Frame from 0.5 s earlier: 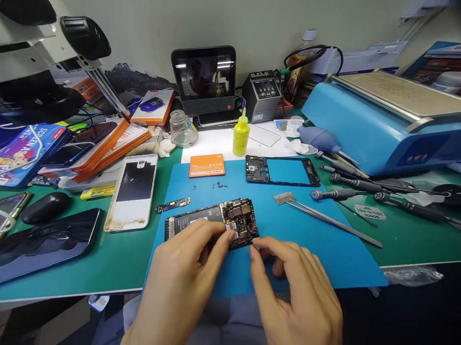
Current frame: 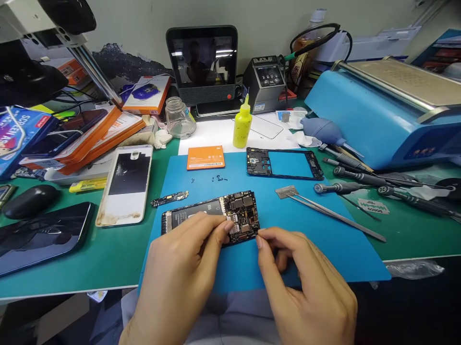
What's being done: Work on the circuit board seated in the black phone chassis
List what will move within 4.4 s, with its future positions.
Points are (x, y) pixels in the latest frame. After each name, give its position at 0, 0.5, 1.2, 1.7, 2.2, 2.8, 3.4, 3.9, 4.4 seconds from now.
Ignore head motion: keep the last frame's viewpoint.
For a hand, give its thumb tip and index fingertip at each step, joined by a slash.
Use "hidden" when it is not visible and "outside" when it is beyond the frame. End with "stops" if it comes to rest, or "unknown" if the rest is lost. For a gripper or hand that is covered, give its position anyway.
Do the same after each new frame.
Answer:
black phone main circuit board: (242, 217) (241, 216) (264, 269) (253, 241) (245, 219) (241, 216) stops
left hand: (223, 221)/(233, 234) (228, 224)/(232, 235) (232, 263)/(243, 247) unknown

